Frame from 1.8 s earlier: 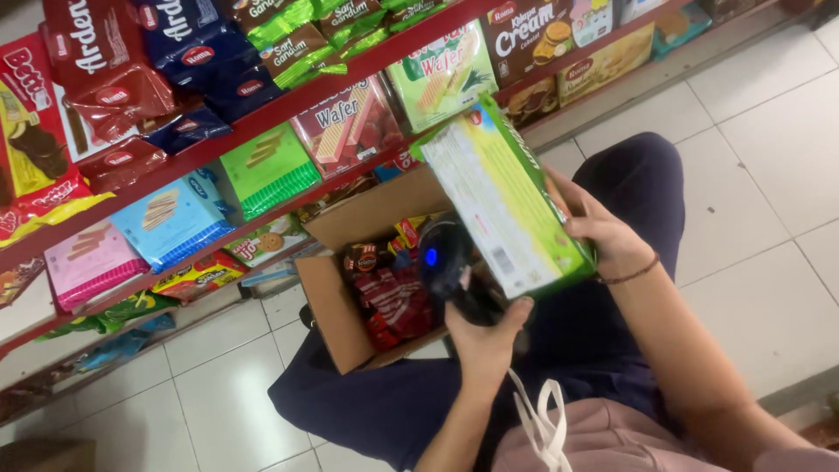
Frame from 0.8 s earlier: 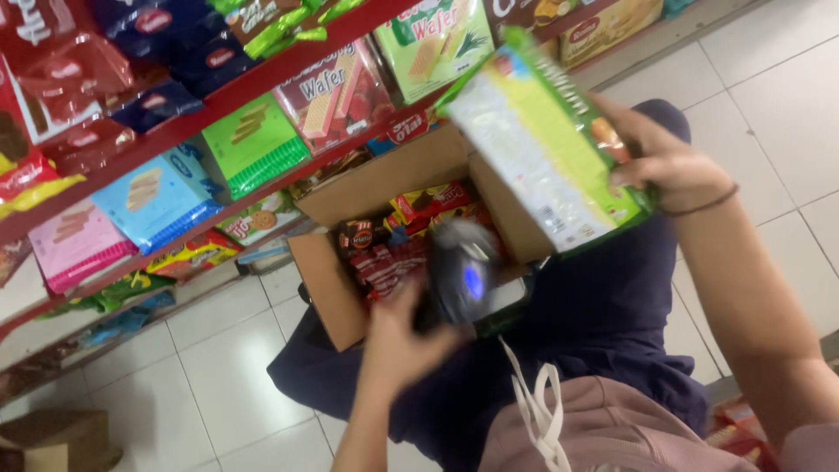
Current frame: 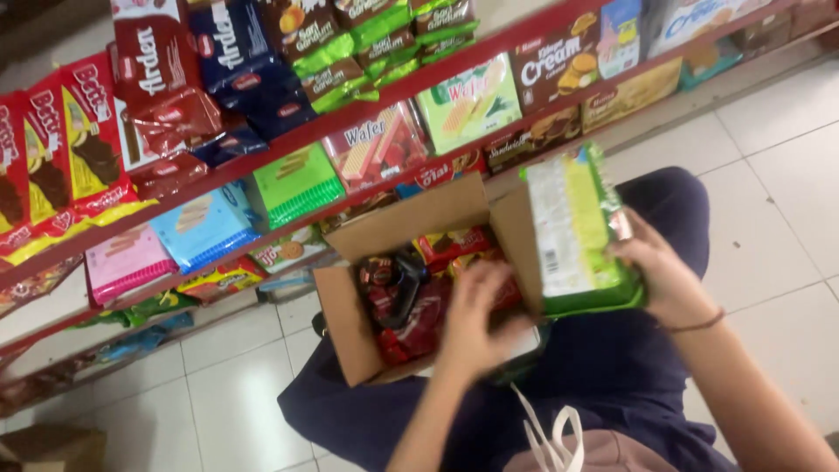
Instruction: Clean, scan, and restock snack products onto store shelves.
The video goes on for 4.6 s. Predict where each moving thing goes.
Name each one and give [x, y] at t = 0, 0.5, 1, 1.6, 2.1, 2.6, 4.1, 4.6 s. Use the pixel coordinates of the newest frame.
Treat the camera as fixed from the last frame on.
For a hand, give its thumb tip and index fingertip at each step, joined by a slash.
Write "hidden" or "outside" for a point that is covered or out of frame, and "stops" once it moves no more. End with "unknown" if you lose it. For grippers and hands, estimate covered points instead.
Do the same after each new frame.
green Sari Gandum biscuit pack: [579, 233] [490, 227] [516, 178] [566, 307] [626, 82] outside hidden hidden
black handheld barcode scanner: [396, 288] [396, 288] [396, 288] [396, 288] [396, 288] [396, 288] [367, 260] [382, 261]
left hand: [527, 323]/[502, 269] [469, 270]/[433, 228] [433, 277]/[434, 233] [495, 310]/[477, 243] [497, 206]/[445, 133] [482, 261]/[476, 233] [405, 283]/[395, 272] [421, 293]/[390, 262]
right hand: [610, 253]/[595, 207] [572, 225]/[567, 175] [639, 260]/[597, 166] [619, 336]/[590, 238] [728, 89]/[730, 36] outside unknown

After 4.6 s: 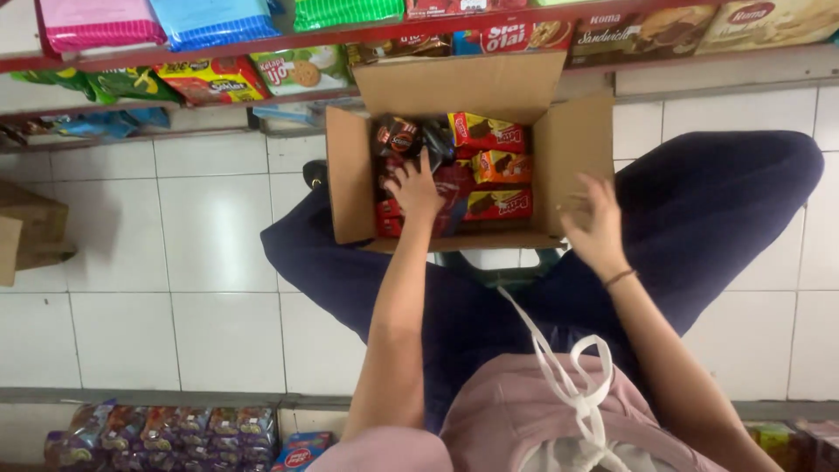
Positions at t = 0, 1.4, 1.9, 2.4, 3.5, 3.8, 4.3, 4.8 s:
black handheld barcode scanner: [433, 144] [546, 181] hidden hidden [503, 225] stops
blue cloth: hidden [425, 181] [377, 195] [394, 188] [390, 186] [417, 188] [398, 121] [524, 207]
red plaid cloth: [448, 190] [543, 216] [534, 206] [534, 206] [534, 206] [534, 206] hidden hidden
red and yellow Better biscuit pack: [486, 131] [486, 131] [486, 131] [515, 125] [533, 141] [531, 163] [472, 231] [621, 146]
left hand: [442, 197]/[421, 149] [419, 179]/[407, 163] [355, 191]/[364, 181] [385, 195]/[386, 178] [378, 193]/[383, 178] [388, 193]/[420, 173] [477, 171]/[400, 101] [519, 256]/[541, 209]
right hand: [567, 208]/[577, 173] [537, 188]/[561, 164] [511, 187]/[527, 133] [508, 153]/[499, 130] [546, 165]/[556, 122] [568, 207]/[611, 153] [510, 251]/[536, 146] [565, 148]/[552, 86]

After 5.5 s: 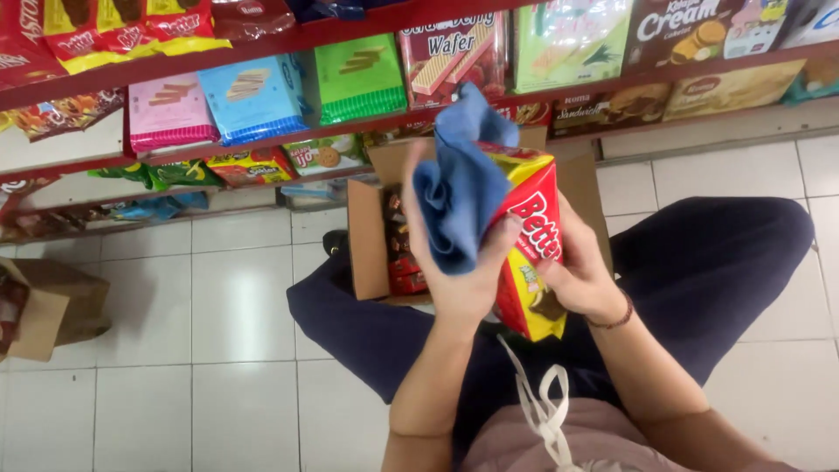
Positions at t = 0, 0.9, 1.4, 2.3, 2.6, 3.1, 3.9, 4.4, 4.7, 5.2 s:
blue cloth: [459, 184] [471, 227] [467, 157] [501, 201] [510, 168] [553, 307] [471, 233] [438, 214] stops
red plaid cloth: [539, 247] [539, 247] [539, 247] [539, 247] [539, 247] [539, 247] [539, 247] [539, 247] [547, 235] [658, 175]
red and yellow Better biscuit pack: [527, 243] [546, 176] [503, 207] [518, 230] [525, 260] [631, 172] [722, 195] [725, 249] [728, 251] [597, 237]
left hand: [521, 220]/[422, 151] [495, 253]/[464, 217] [483, 182]/[455, 140] [524, 236]/[464, 166] [510, 207]/[519, 169] [539, 358]/[539, 338] [473, 241]/[459, 221] [495, 264]/[514, 207] [522, 249]/[522, 230] [604, 264]/[575, 199]
right hand: [534, 258]/[524, 190] [573, 174]/[572, 127] [516, 209]/[493, 179] [537, 215]/[538, 167] [548, 205]/[539, 157] [675, 170]/[619, 144] [714, 225]/[821, 204] [782, 248]/[755, 223] [777, 248]/[761, 225] [605, 240]/[624, 189]

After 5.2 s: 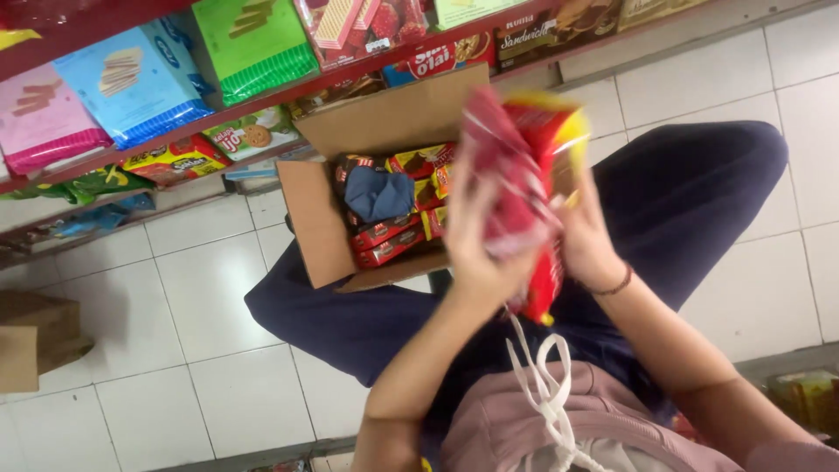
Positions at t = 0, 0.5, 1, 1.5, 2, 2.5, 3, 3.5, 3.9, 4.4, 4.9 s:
black handheld barcode scanner: [479, 185] [479, 185] [479, 185] [479, 185] [479, 185] [479, 185] [479, 185] [479, 185] [470, 189] [467, 198] [447, 284]
red plaid cloth: [505, 177] [528, 280] [443, 175] [470, 262] [435, 272] [394, 179] [516, 267] [334, 197] [350, 208] stops
red and yellow Better biscuit pack: [548, 197] [583, 124] [522, 195] [552, 149] [482, 192] [492, 225] [605, 114] [587, 160] [578, 163] [570, 167] [541, 163]
left hand: [551, 230]/[506, 166] [549, 341]/[546, 289] [493, 209]/[433, 152] [512, 291]/[486, 248] [496, 252]/[433, 213] [441, 185]/[418, 171] [506, 282]/[501, 237] [406, 208]/[386, 177] [478, 217]/[464, 213] [459, 220]/[450, 209] [417, 320]/[422, 262]
right hand: [556, 198]/[570, 138] [621, 147]/[560, 122] [500, 234]/[495, 152] [582, 152]/[542, 110] [510, 224]/[486, 161] [498, 222]/[481, 188] [634, 121]/[593, 95] [619, 171]/[591, 136] [598, 204]/[590, 134] [588, 205]/[578, 135] [556, 194]/[549, 136]

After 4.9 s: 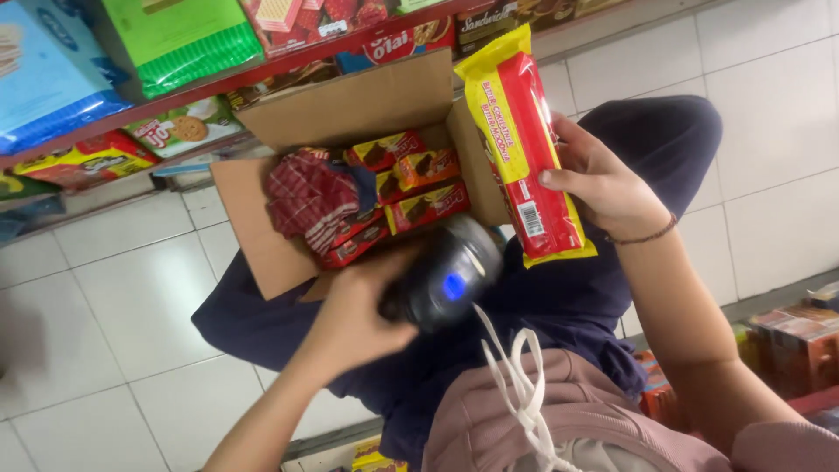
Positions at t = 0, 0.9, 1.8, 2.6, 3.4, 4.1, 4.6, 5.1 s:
black handheld barcode scanner: [446, 275] [459, 305] [457, 204] [417, 269] stops
red and yellow Better biscuit pack: [524, 147] [534, 146] [496, 155] [136, 137] outside outside outside hidden
left hand: [410, 314]/[410, 253] [425, 343]/[425, 297] [452, 222]/[457, 205] [205, 255]/[85, 188] outside outside [18, 149]/outside [297, 224]/[285, 216]
right hand: [543, 177]/[529, 119] [558, 160]/[534, 116] [498, 189]/[535, 95] [309, 163]/[246, 59] [13, 16]/outside outside [254, 150]/[185, 63] [524, 151]/[535, 119]

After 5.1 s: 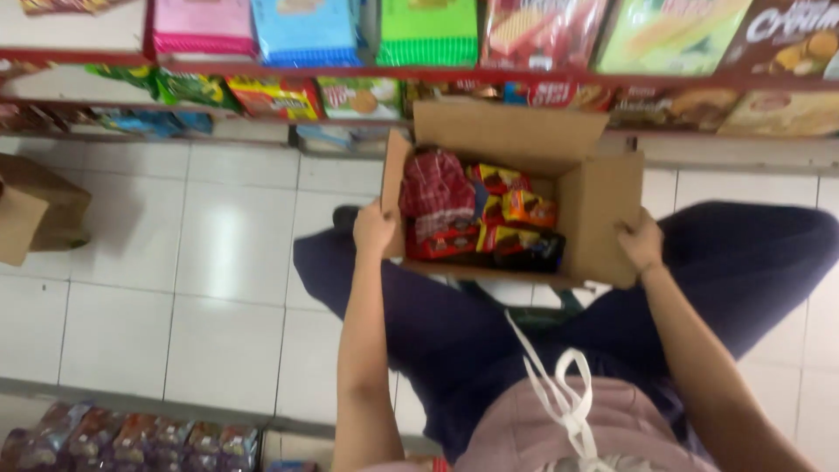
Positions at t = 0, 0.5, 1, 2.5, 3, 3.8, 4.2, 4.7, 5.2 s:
left hand: [390, 211]/[382, 201] [377, 212]/[368, 210] [367, 219]/[359, 212] [344, 209]/[335, 196] [372, 189]/[370, 188] [345, 204]/[343, 204] [345, 205]/[339, 200] [349, 192]/[344, 185] [367, 176]/[367, 171]
right hand: [614, 226]/[634, 201] [586, 208]/[591, 190] [577, 196]/[581, 174] [587, 186]/[585, 166] [593, 186]/[597, 170] [565, 194]/[564, 178] [582, 210]/[584, 201] [578, 213]/[585, 198] [588, 193]/[597, 187]

